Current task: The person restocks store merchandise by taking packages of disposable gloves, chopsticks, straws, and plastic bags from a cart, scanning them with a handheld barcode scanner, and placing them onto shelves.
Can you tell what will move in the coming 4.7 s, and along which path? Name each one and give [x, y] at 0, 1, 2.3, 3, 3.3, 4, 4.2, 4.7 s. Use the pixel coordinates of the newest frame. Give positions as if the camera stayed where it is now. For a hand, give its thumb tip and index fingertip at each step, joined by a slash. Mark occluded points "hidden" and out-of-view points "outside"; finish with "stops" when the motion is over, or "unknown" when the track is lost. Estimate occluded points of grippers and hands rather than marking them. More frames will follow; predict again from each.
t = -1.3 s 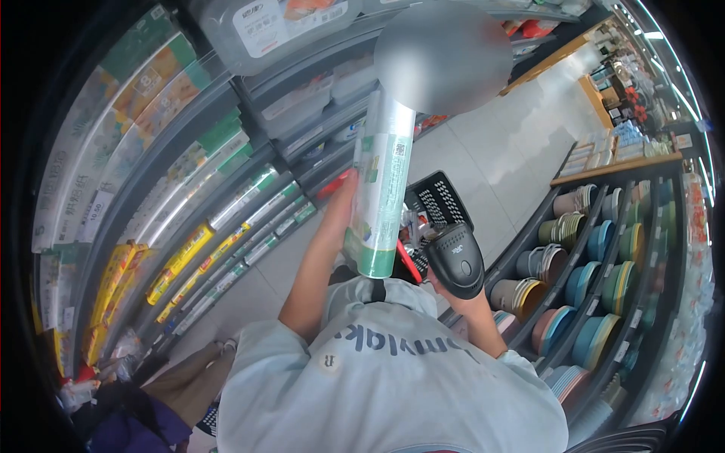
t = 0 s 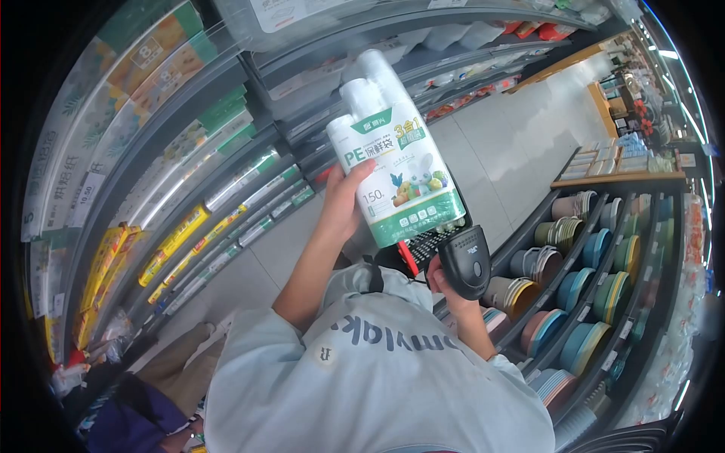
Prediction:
green and white three-roll pack of plastic bags: [394, 161] [427, 205] [369, 201] [349, 198] [347, 200] [362, 211] [347, 246] [318, 220]
black handheld barcode scanner: [466, 262] [467, 220] [462, 280] [442, 295] [441, 296] [427, 268] [374, 290] [354, 292]
left hand: [371, 163]/[374, 151] [412, 198]/[415, 196] [359, 182]/[369, 171] [333, 183]/[349, 171] [340, 187]/[354, 173] [357, 231]/[362, 214] [339, 250]/[343, 246] [317, 225]/[316, 225]
right hand: [431, 272]/[432, 268] [443, 230]/[447, 214] [446, 282]/[437, 260] [422, 289]/[419, 284] [416, 291]/[417, 281] [410, 274]/[423, 252] [384, 297]/[382, 279] [362, 297]/[359, 285]

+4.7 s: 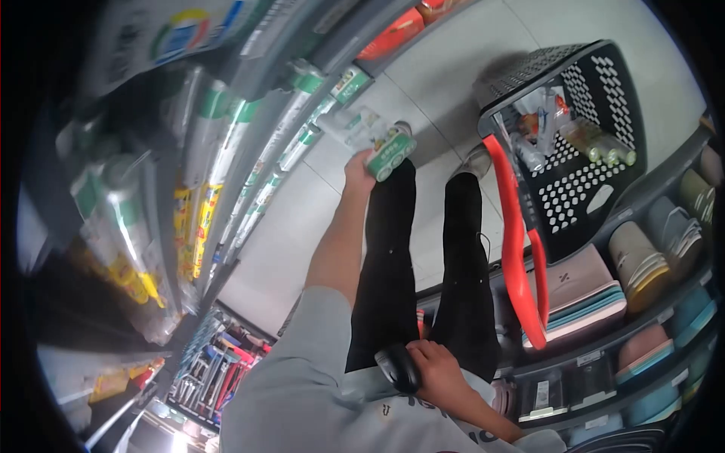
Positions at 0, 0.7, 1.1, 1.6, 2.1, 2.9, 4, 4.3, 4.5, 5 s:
green and white three-roll pack of plastic bags: [372, 138] [335, 129] [320, 118] [320, 114] [319, 117] [324, 118] [379, 107] [367, 101] [376, 105] [359, 99]
black handheld barcode scanner: [399, 368] [378, 269] [378, 254] [389, 244] stops
left hand: [369, 151]/[369, 145] [329, 143]/[324, 131] [305, 124]/[302, 120] [302, 120]/[295, 122] [307, 124]/[303, 124] [314, 127]/[314, 124] [386, 129]/[381, 131] [374, 120]/[367, 122] [376, 126]/[366, 125] [357, 117]/[352, 115]
right hand: [412, 375]/[411, 354] [386, 276]/[387, 265] [381, 262]/[383, 252] [384, 252]/[390, 242] stops

